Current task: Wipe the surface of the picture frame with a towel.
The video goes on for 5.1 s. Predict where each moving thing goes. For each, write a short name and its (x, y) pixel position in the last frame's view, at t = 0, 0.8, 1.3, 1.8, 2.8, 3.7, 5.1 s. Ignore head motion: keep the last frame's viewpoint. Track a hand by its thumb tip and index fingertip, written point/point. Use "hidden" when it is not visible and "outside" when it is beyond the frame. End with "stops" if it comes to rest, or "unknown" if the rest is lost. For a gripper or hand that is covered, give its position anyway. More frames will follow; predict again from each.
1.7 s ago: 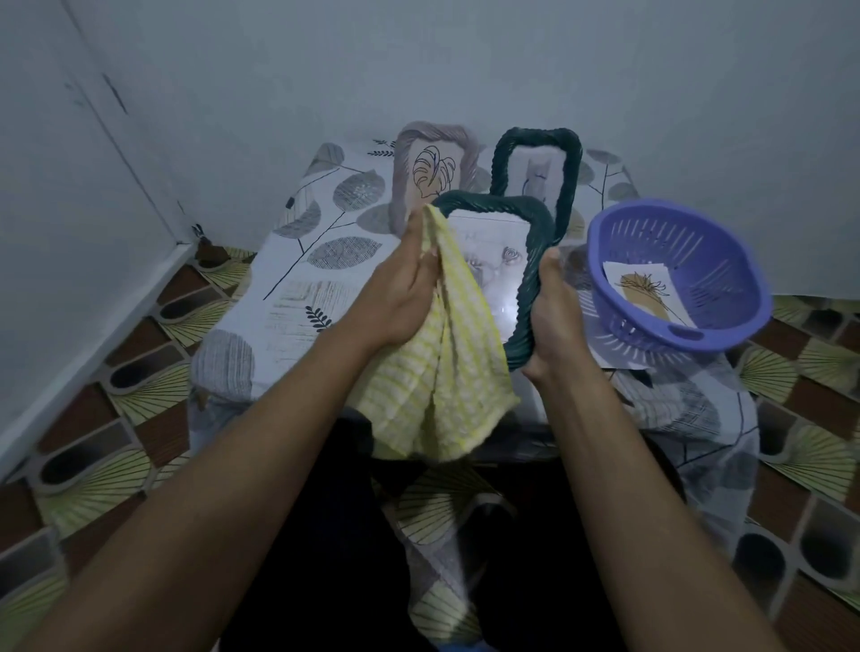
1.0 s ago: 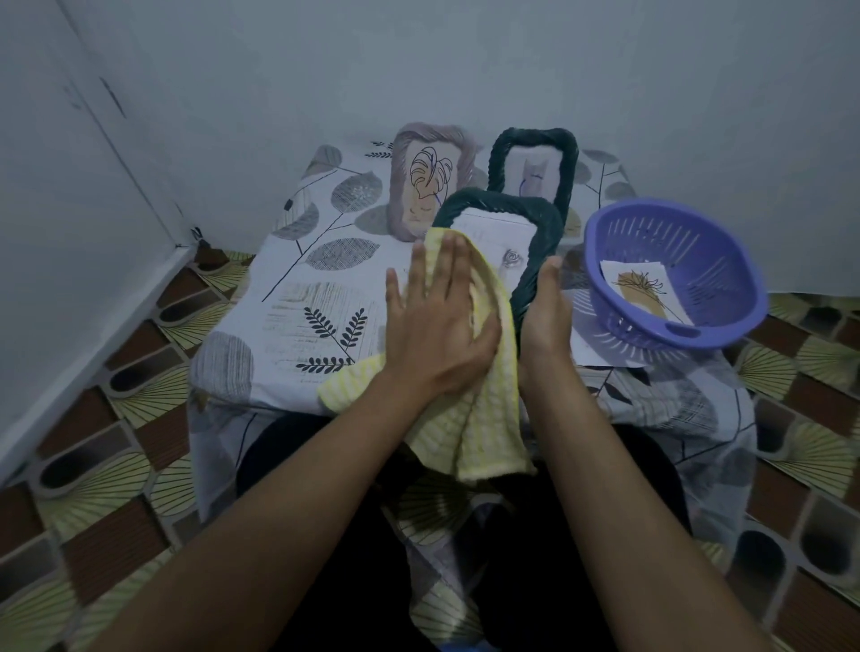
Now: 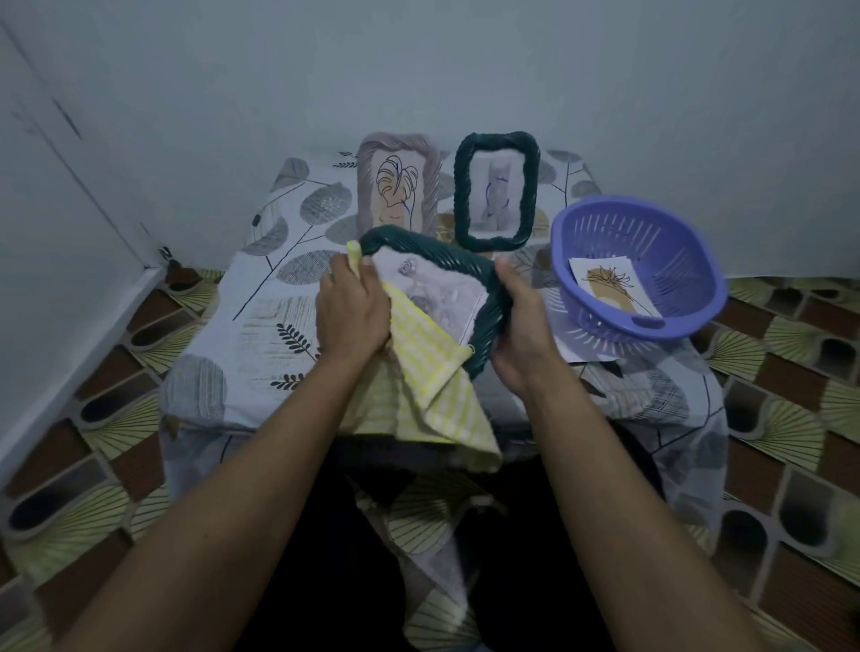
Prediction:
yellow striped towel: (414, 374) (384, 366) (377, 344) (315, 388) (252, 300) (232, 335) (233, 331)
green frame with flower picture: (430, 302) (438, 310) (440, 277) (453, 290) (434, 299) (424, 291) (431, 303)
left hand: (363, 255)/(350, 261) (404, 288)/(391, 229) (438, 337)/(468, 281) (330, 322)/(339, 317) (275, 293)/(287, 259) (344, 297)/(337, 286) (393, 279)/(374, 243)
right hand: (495, 259)/(458, 269) (508, 255)/(473, 287) (513, 244)/(477, 260) (533, 266)/(504, 274) (513, 282)/(477, 285) (495, 273)/(470, 267) (454, 303)/(450, 284)

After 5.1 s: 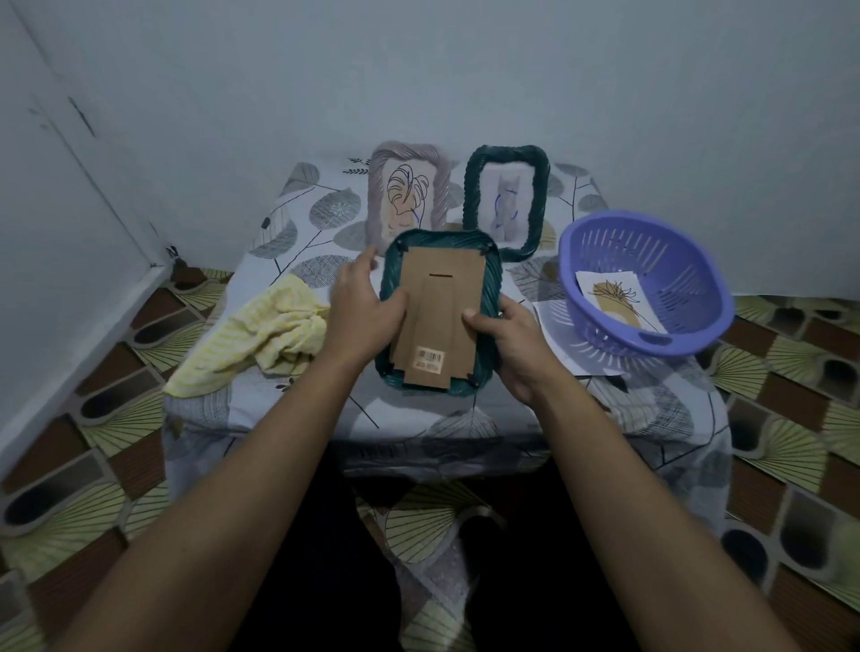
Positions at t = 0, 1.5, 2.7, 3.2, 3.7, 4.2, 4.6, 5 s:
green frame with flower picture: (439, 312) (464, 306) (383, 267) (339, 224) (300, 201) stops
left hand: (403, 287)/(384, 251) (428, 281)/(429, 301) (310, 236)/(371, 267) (283, 195)/(329, 203) (255, 178)/(289, 180) (246, 172)/(278, 182) (246, 174)/(281, 184) (231, 175)/(249, 197)
right hand: (462, 313)/(459, 294) (480, 295)/(447, 308) (427, 276)/(433, 248) (381, 224)/(385, 198) (340, 224)/(344, 185) (321, 226)/(336, 184) (320, 229)/(340, 186) (315, 230)/(340, 191)

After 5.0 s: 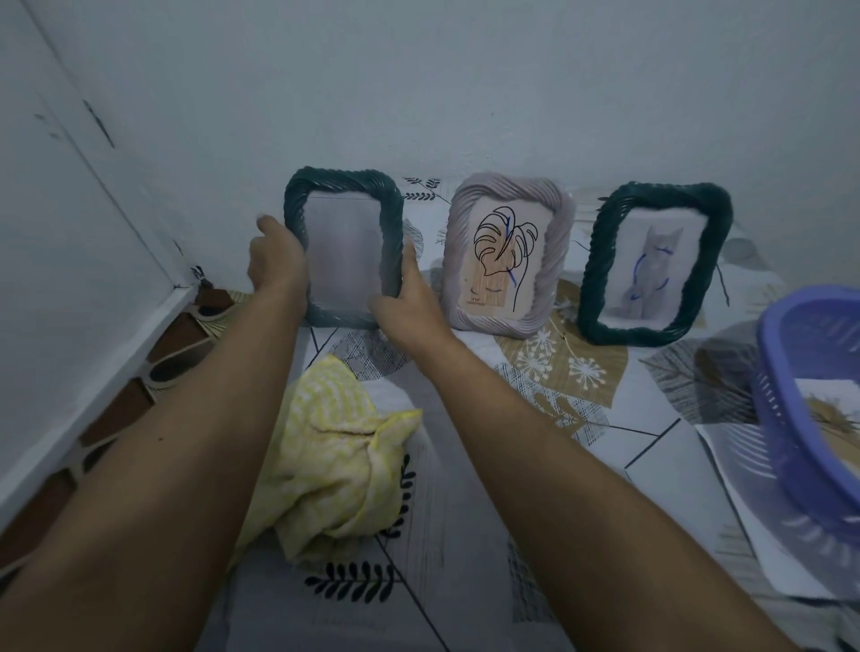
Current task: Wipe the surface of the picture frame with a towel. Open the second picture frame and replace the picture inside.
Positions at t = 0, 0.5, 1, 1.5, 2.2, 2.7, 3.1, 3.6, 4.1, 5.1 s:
pinkish-grey picture frame: (507, 254) (507, 254) (516, 258) (510, 254) (557, 293) (581, 434) (681, 506) (697, 556) (623, 483) (588, 511)
brown cardboard backing: hidden hidden hidden hidden hidden hidden hidden (710, 576) (630, 492) (594, 523)
leaf and face print with white back: (504, 257) (504, 257) (512, 260) (509, 256) (552, 295) (578, 424) hidden hidden hidden hidden
left hand: (256, 216)/(280, 239) (377, 283)/(371, 259) (470, 334)/(423, 276) (474, 317)/(453, 280) (480, 352)/(462, 313) (499, 444)/(479, 395) (591, 552)/(609, 458) (643, 541)/(637, 515) (504, 443)/(508, 468) (571, 548)/(489, 497)
right hand: (370, 302)/(407, 241) (421, 320)/(424, 288) (520, 353)/(535, 301) (501, 329)/(533, 288) (584, 397)/(570, 347) (626, 530)/(618, 527) (656, 443)/(616, 474) (699, 478)/(685, 523) (716, 458)/(667, 485) (612, 531)/(672, 462)

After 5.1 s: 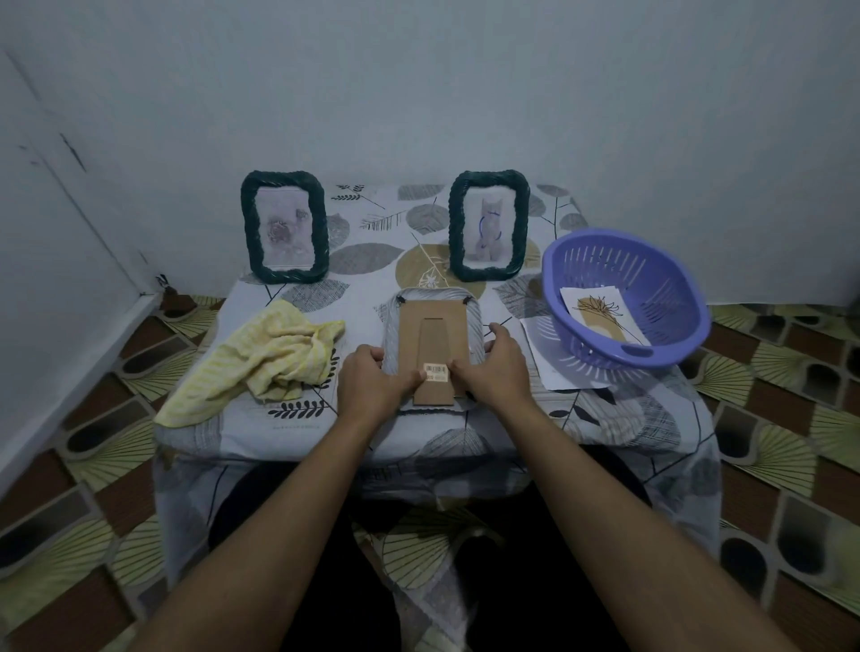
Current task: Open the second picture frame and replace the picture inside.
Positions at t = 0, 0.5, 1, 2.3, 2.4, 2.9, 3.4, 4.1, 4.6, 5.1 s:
left hand: (425, 370)/(383, 358) (425, 373)/(380, 362) (425, 375)/(390, 326) (412, 334)/(389, 328) (418, 346)/(388, 340) (426, 363)/(383, 324) (425, 364)/(383, 324) (426, 364)/(382, 326) (428, 364)/(383, 327) (408, 389)/(399, 388)
right hand: (449, 360)/(489, 327) (450, 365)/(483, 332) (434, 354)/(447, 312) (432, 355)/(441, 324) (434, 355)/(441, 324) (456, 317)/(453, 314) (461, 309)/(466, 308) (460, 325)/(460, 317) (441, 362)/(439, 334) (441, 362)/(439, 335)

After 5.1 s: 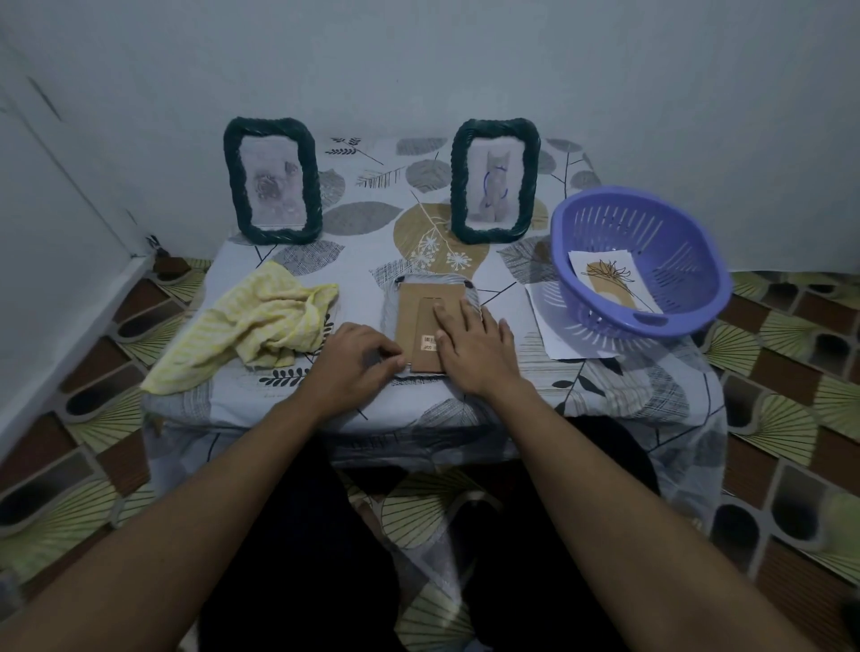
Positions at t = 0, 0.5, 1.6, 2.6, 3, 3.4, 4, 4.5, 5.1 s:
pinkish-grey picture frame: (434, 327) (434, 327) (434, 327) (434, 327) (432, 327) (471, 324) (477, 325) (477, 325) (470, 321)
brown cardboard backing: (431, 327) (431, 327) (431, 327) (431, 327) (431, 327) (470, 323) (473, 317) (469, 308) (411, 299)
left hand: (405, 357)/(396, 357) (399, 374)/(397, 362) (420, 336)/(380, 297) (419, 336)/(380, 297) (422, 337)/(391, 309) (459, 335)/(435, 311) (453, 329)/(436, 315) (448, 325)/(438, 313) (397, 309)/(381, 307)
right hand: (441, 330)/(439, 301) (441, 329)/(440, 300) (457, 335)/(445, 302) (479, 349)/(488, 336) (469, 344)/(470, 318) (500, 330)/(507, 312) (510, 311)/(503, 310) (496, 309)/(496, 296) (436, 299)/(439, 283)

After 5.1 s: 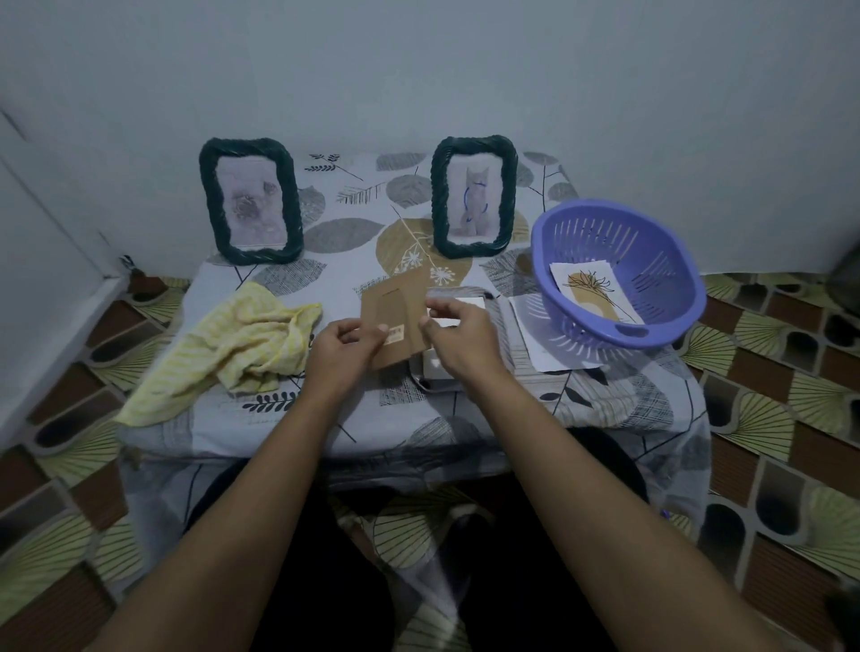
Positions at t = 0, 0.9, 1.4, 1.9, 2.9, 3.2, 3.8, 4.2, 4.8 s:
pinkish-grey picture frame: (460, 339) (460, 339) (460, 339) (460, 339) (437, 338) (441, 341) (432, 336) stops
brown cardboard backing: (396, 317) (339, 349) stops
leaf and face print with white back: (454, 336) (454, 336) (454, 336) (454, 336) (438, 333) (446, 321) (511, 302) (546, 319) (556, 336)
left hand: (382, 328)/(366, 326) (335, 361)/(308, 368) (391, 344)/(391, 331) (443, 324)/(412, 304) (432, 328)/(410, 299) (430, 311)/(430, 269) (479, 293)/(463, 257) (524, 314)/(495, 284) (512, 277)/(508, 266)
right hand: (421, 317)/(423, 300) (351, 365)/(365, 360) (451, 349)/(434, 324) (475, 350)/(479, 330) (458, 355)/(467, 330) (463, 351)/(469, 330) (567, 316)/(568, 307) (574, 308)/(568, 303) (581, 292)/(574, 303)

